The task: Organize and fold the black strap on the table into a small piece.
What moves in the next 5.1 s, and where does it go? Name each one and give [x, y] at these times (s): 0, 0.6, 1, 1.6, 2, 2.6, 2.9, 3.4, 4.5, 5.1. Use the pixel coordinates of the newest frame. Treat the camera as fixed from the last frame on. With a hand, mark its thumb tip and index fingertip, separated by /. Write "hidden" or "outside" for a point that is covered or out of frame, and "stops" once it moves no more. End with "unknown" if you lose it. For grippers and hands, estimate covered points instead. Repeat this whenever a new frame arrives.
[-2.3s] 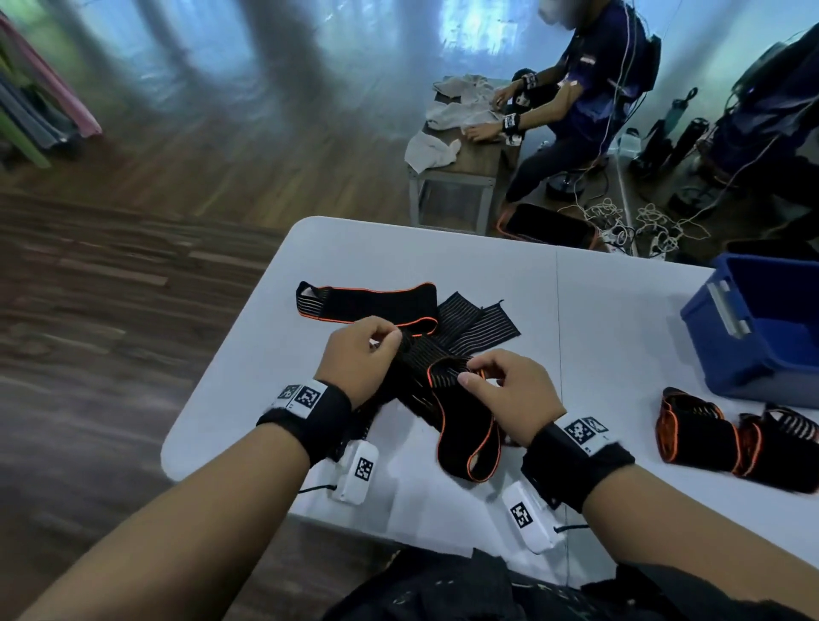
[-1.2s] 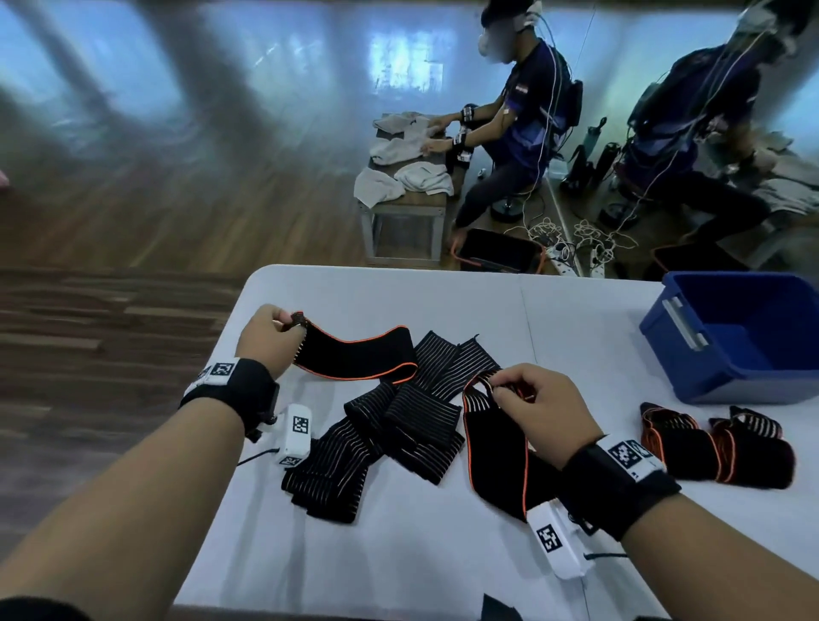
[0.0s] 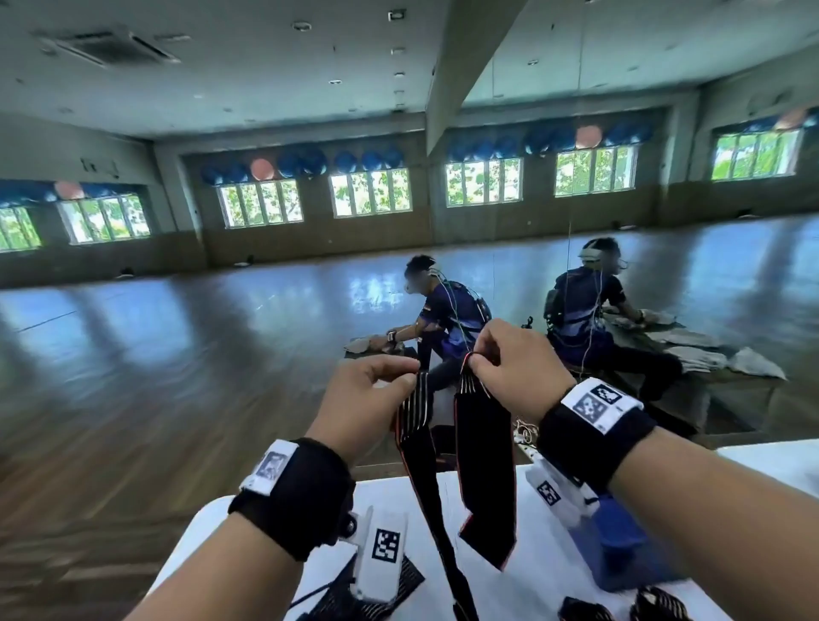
black strap with orange edges: [427, 493] [474, 497] [472, 517] [472, 501] [491, 497] [473, 489] [472, 496] [480, 534] [464, 583] outside
black strap with orange edges: [486, 467] [499, 477] [496, 490] [476, 501] [498, 498] [477, 491] [474, 498] [481, 536] [466, 586] outside
left hand: [414, 373]/[423, 366] [452, 405]/[476, 389] [444, 396]/[458, 377] [454, 409]/[454, 396] [466, 412]/[470, 407] [464, 407]/[477, 394] [462, 407]/[477, 388] [444, 444]/[434, 459] [447, 499]/[444, 465] [445, 586]/[445, 559]
right hand: [473, 357]/[479, 358] [468, 371]/[494, 380] [493, 384]/[486, 376] [494, 391]/[503, 390] [514, 398]/[524, 380] [497, 430]/[501, 423] [482, 462]/[480, 437] [492, 452]/[482, 446] outside outside

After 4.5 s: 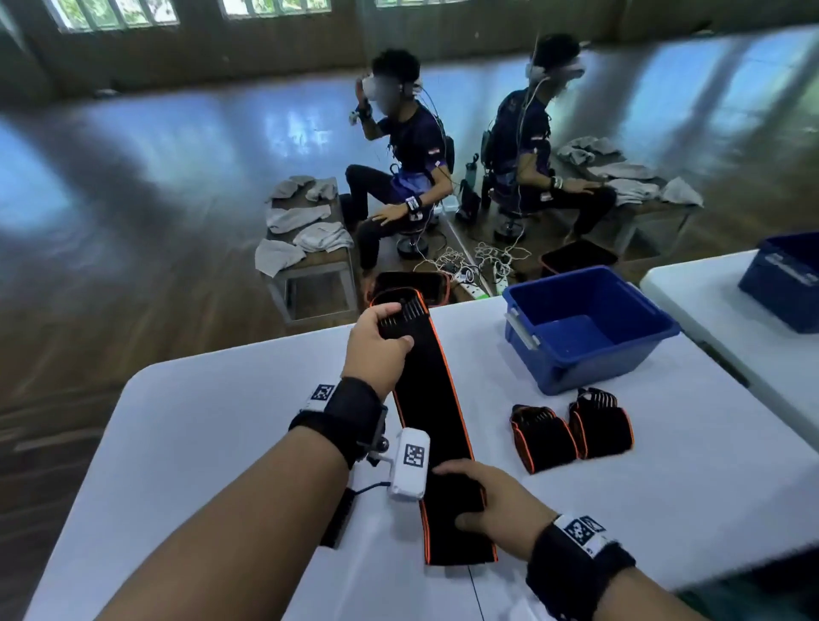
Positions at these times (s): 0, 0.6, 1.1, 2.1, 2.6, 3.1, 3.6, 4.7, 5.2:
black strap with orange edges: [433, 416] [438, 477] [434, 476] [428, 466] stops
black strap with orange edges: [433, 416] [438, 477] [434, 476] [428, 466] stops
left hand: [408, 341]/[403, 307] [407, 413]/[405, 391] [396, 443]/[403, 438] [438, 577]/[427, 548] [429, 567]/[429, 578] [423, 543]/[413, 580] [421, 553]/[428, 549] [418, 508]/[415, 533] [420, 508]/[412, 496]
right hand: [469, 527]/[434, 476] [480, 561]/[481, 536] [489, 535]/[492, 542] [481, 565]/[482, 564] [477, 552]/[493, 562] [467, 524]/[498, 550] [470, 527]/[460, 516] [457, 501]/[471, 513] [463, 501]/[464, 483]

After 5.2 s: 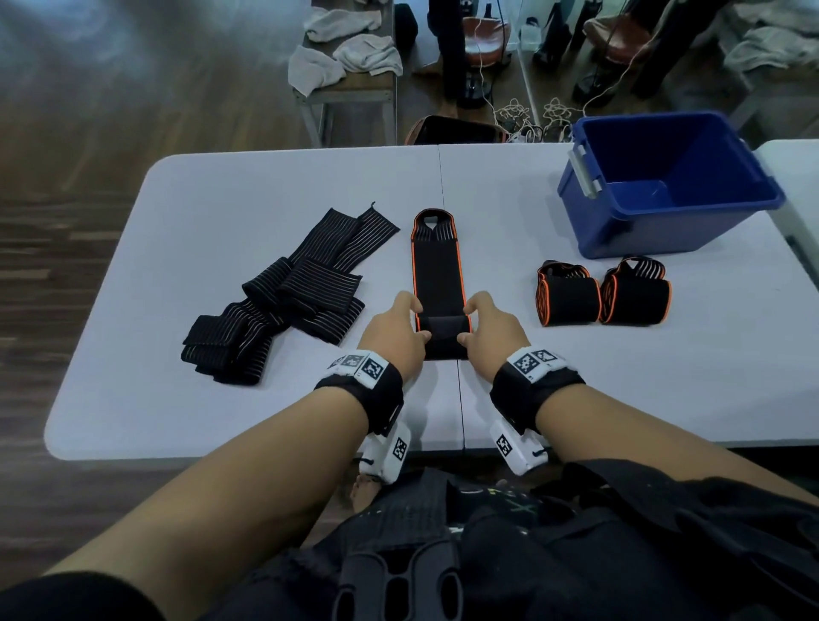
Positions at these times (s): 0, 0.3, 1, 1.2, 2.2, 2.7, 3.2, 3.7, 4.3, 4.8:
black strap with orange edges: [439, 289] [437, 290] [449, 293] [448, 295] [447, 293] [451, 304] [488, 345] [561, 385] [630, 377] [695, 325]
black strap with orange edges: [439, 289] [437, 290] [449, 293] [448, 295] [447, 293] [451, 304] [488, 345] [561, 385] [630, 377] [695, 325]
left hand: [423, 330]/[418, 317] [421, 326]/[421, 318] [427, 318]/[420, 340] [427, 320]/[415, 345] [424, 324]/[426, 303] [428, 304]/[422, 328] [470, 342]/[463, 330] [560, 301]/[561, 280] [559, 312]/[559, 277] [553, 312]/[552, 278]
right hand: [467, 333]/[472, 317] [457, 333]/[460, 319] [461, 320]/[483, 341] [460, 320]/[485, 338] [462, 327]/[461, 313] [463, 302]/[483, 329] [499, 348]/[515, 345] [591, 407]/[607, 407] [624, 390]/[666, 368] [704, 330]/[732, 313]

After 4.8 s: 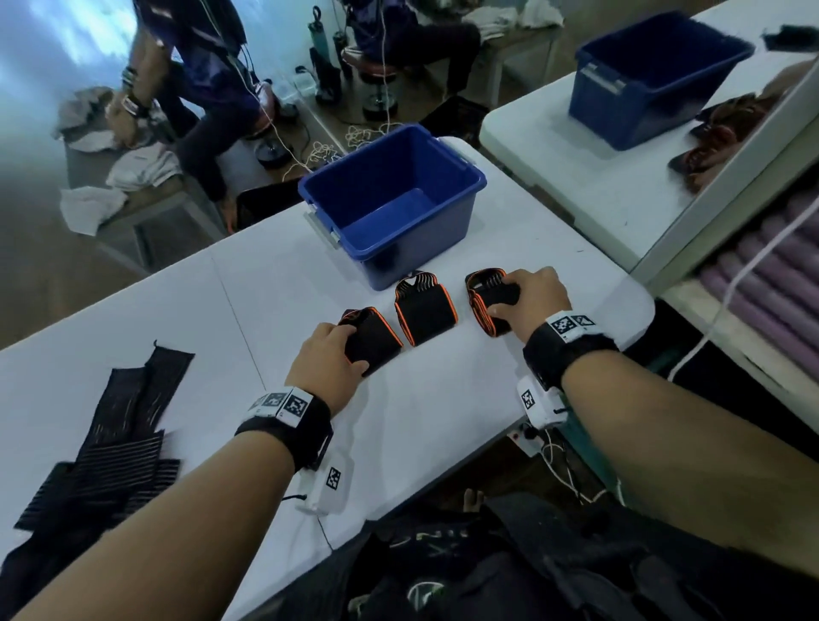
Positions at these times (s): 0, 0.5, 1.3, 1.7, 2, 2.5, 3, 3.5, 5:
black strap with orange edges: [493, 301] [475, 285] stops
black strap with orange edges: [493, 301] [475, 285] stops
black strap with white stripes: [122, 471] [122, 471] [121, 473] [159, 469] [150, 485] [143, 493] [85, 472] outside outside
black strap with white stripes: [39, 583] [39, 583] [39, 583] [39, 583] [39, 583] [63, 574] outside outside outside
left hand: [363, 362]/[351, 329] [358, 363]/[344, 333] [158, 486]/[131, 478] [138, 467]/[156, 470] [116, 480]/[135, 468] outside outside outside outside
right hand: [491, 309]/[507, 281] [484, 272]/[492, 252] [256, 415]/[259, 406] [209, 442]/[198, 418] [164, 446]/[161, 446] [144, 449]/[140, 461] [16, 400]/[29, 405] outside outside

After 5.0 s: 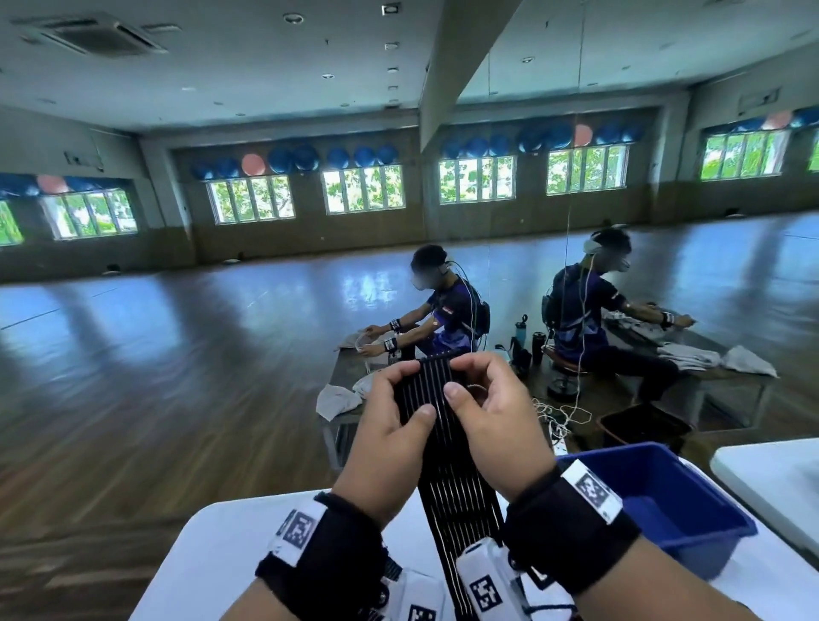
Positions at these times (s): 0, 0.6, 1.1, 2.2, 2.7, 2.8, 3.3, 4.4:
black strap with white stripes: [454, 487] [453, 503] outside outside outside outside outside outside
black strap with white stripes: [452, 487] [450, 503] outside outside outside outside outside outside
left hand: [426, 408]/[423, 370] [430, 431]/[428, 391] [435, 485]/[431, 457] [450, 616]/outside outside outside outside outside
right hand: [450, 387]/[452, 366] [453, 544]/[453, 518] outside outside outside outside outside outside

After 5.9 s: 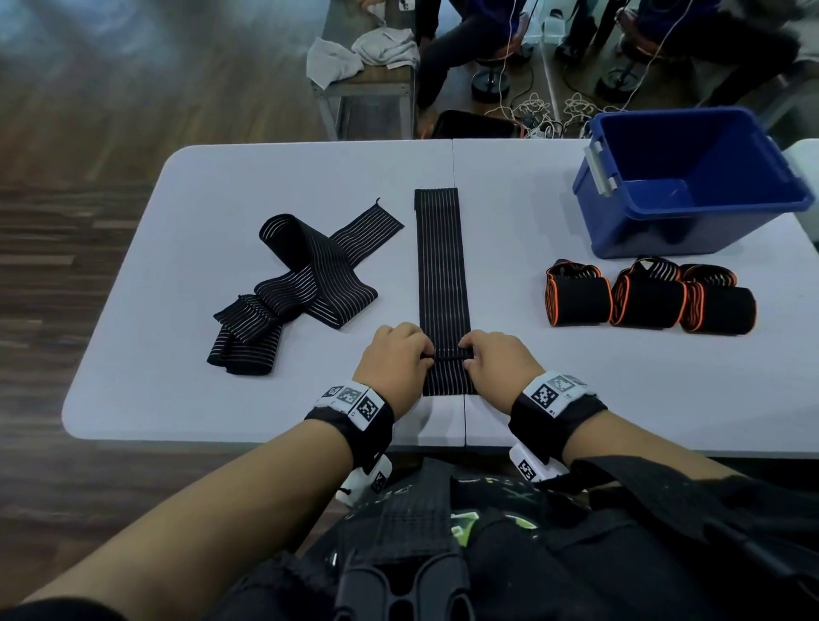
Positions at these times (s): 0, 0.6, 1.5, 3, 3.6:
black strap with white stripes: [443, 294] [440, 300] [439, 292] [439, 276] [446, 301]
black strap with white stripes: [443, 294] [440, 300] [439, 292] [439, 276] [446, 301]
left hand: [432, 356]/[431, 352] [443, 359]/[431, 366] [430, 376]/[433, 351] [424, 330]/[425, 328] [431, 335]/[408, 349]
right hand: [468, 359]/[462, 345] [463, 362]/[459, 352] [464, 368]/[460, 365] [461, 327]/[465, 338] [463, 338]/[484, 364]

